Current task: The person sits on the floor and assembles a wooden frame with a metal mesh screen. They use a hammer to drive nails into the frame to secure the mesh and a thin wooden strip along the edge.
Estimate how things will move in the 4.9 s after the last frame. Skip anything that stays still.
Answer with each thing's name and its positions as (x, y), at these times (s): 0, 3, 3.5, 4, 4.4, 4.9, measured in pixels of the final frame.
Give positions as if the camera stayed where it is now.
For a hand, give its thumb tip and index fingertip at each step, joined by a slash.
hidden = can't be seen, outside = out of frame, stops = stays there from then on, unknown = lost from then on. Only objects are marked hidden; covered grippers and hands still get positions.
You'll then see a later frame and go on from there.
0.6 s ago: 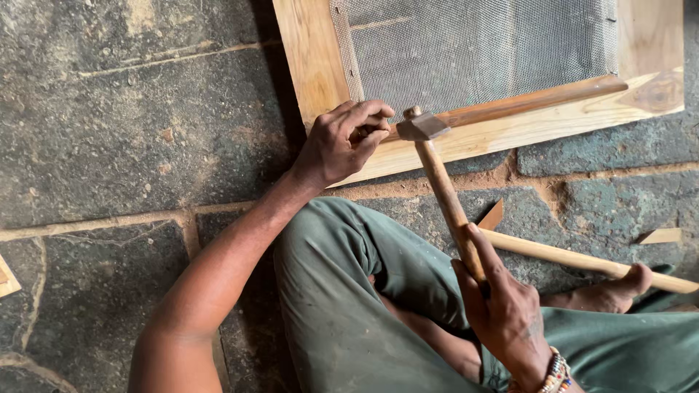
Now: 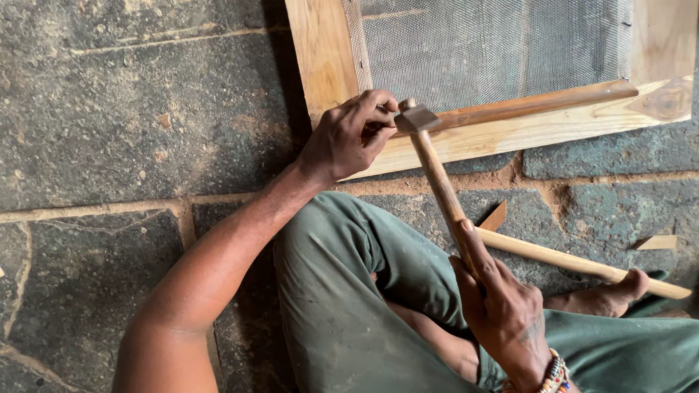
hammer with wooden handle: (439, 183) hidden (515, 242) (523, 231) (552, 240) (502, 219)
left hand: (391, 128)/(391, 106) (382, 156)/(379, 154) (384, 155)/(382, 155) (384, 153)/(380, 148) (382, 153)/(379, 151) (378, 153)/(375, 152)

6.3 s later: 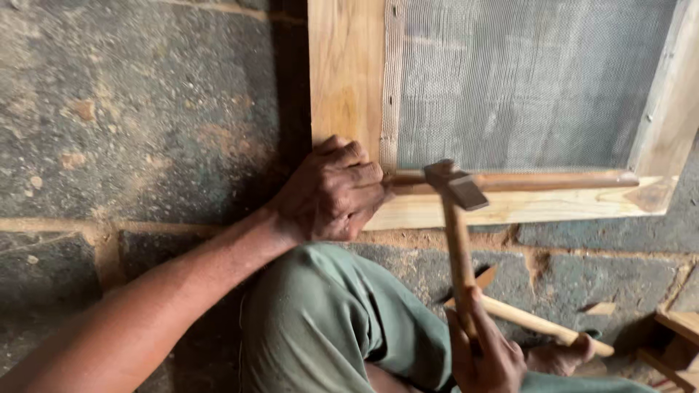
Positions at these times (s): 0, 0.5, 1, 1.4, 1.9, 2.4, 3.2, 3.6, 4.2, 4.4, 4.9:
hammer with wooden handle: (458, 246) (451, 254) (518, 232) (682, 346) outside outside (654, 249) (556, 249) (573, 246) (550, 238) (594, 254)
left hand: (389, 198)/(377, 196) (377, 196)/(380, 190) (437, 188)/(444, 185) (696, 208)/(698, 203) (637, 163)/(637, 155) (673, 206)/(669, 202) (519, 160)/(522, 154) (527, 162)/(542, 147) (531, 163)/(546, 136) (533, 163)/(553, 133) (523, 163)/(532, 113)
right hand: (454, 319)/(480, 295) (448, 316)/(471, 290) (511, 318)/(564, 286) outside/(652, 373) outside outside (593, 327)/(652, 302) (532, 325)/(577, 297) (536, 319)/(578, 297) (526, 315)/(565, 290) (549, 318)/(593, 301)

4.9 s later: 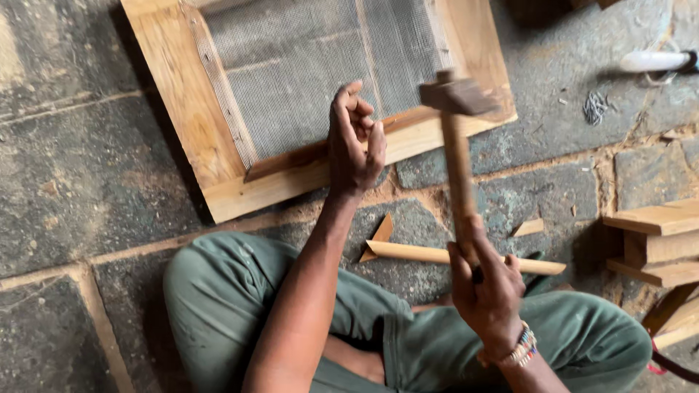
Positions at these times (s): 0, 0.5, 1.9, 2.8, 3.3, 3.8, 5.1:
hammer with wooden handle: (458, 175) (451, 172) (450, 172) (470, 157) (547, 158) (543, 157) (564, 160)
left hand: (375, 124)/(356, 85) (376, 121)/(355, 87) (371, 120)/(360, 89) (511, 129)/(513, 121) (534, 100)/(531, 98) (525, 102)/(521, 102) (521, 106)/(521, 108)
right hand: (450, 245)/(469, 214) (447, 244)/(467, 212) (448, 239)/(463, 208) (470, 263)/(503, 221) (512, 268)/(568, 231) (505, 262)/(558, 220) (514, 247)/(571, 206)

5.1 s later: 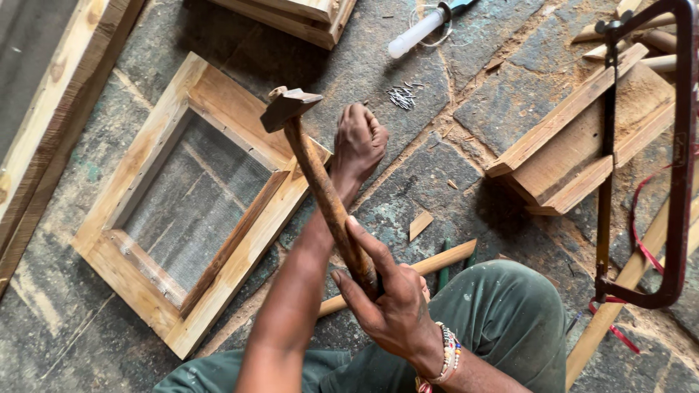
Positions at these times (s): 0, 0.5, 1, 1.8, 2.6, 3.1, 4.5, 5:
hammer with wooden handle: (324, 191) (327, 191) (329, 189) (297, 242) (265, 275) (253, 275) (256, 264) (269, 265)
left hand: (373, 123)/(371, 125) (374, 140)/(378, 131) (384, 126)/(391, 124) (232, 258)/(229, 259) (239, 245)/(224, 244) (242, 242)/(224, 242) (165, 253)/(126, 269) (165, 251)/(124, 269)
right hand: (337, 278)/(356, 219) (339, 276)/(358, 216) (341, 277)/(362, 217) (336, 295)/(323, 250) (313, 317)/(290, 284) (306, 319)/(281, 290) (308, 310)/(284, 286) (315, 308)/(295, 280)

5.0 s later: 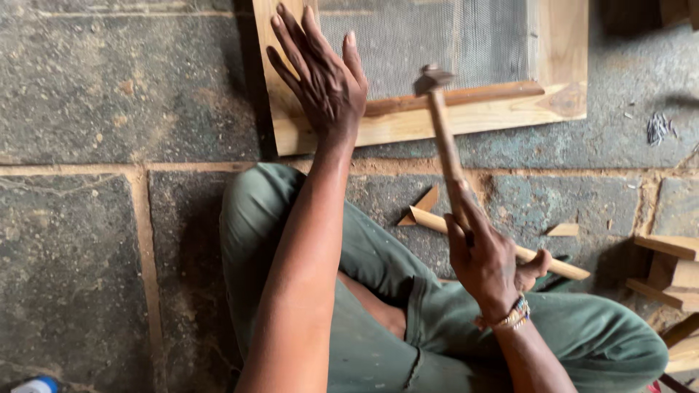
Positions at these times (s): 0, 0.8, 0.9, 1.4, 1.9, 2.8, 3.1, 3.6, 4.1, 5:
hammer with wooden handle: (448, 153) (437, 153) (449, 154) (438, 154) (457, 149) (438, 155) (440, 218) (400, 253) stops
wooden frame with mesh screen: (424, 42) (424, 42) (424, 42) (424, 42) (424, 42) (424, 42) (424, 42) (424, 42) (412, 28) outside
left hand: (348, 35)/(303, 7) (349, 33)/(303, 9) (347, 35)/(304, 9) (349, 36)/(304, 12) (349, 34)/(304, 9) (348, 36)/(306, 10) (340, 34)/(298, 9) outside outside unknown
right hand: (449, 222)/(465, 188) (451, 221)/(464, 188) (451, 221)/(465, 186) (448, 218)/(461, 189) (449, 215)/(463, 186) (442, 214)/(454, 184) (435, 282)/(455, 244) (435, 154)/(429, 165) (419, 145)/(411, 144) (558, 101)/(559, 77)

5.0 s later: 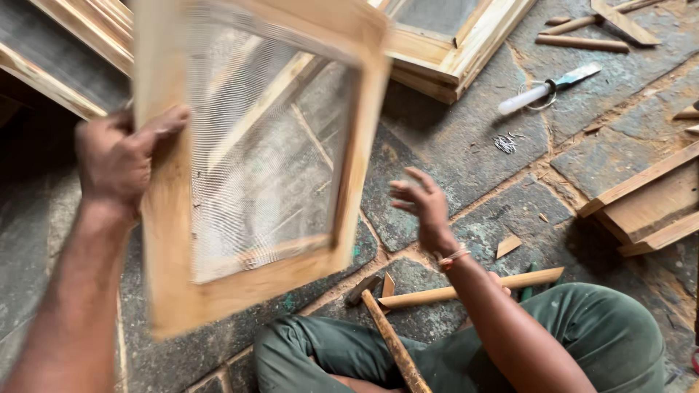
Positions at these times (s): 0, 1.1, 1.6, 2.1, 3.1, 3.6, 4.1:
hammer with wooden handle: (391, 341) (391, 341) (421, 362) (426, 373) stops
wooden frame with mesh screen: (264, 153) (305, 218) stops
long light wooden strip: (472, 288) (472, 288) (444, 251) (353, 253) (340, 312) stops
left hand: (170, 114)/(164, 110) (310, 271)/(332, 274) (401, 314)/(372, 298) (314, 281)/(310, 265) (266, 385)/(262, 374) (273, 377)/(270, 369) (270, 374)/(268, 368)
right hand: (402, 186)/(407, 170) (465, 219)/(468, 223) (445, 246)/(446, 249) (396, 237)/(398, 229) (395, 245)/(392, 229) stops

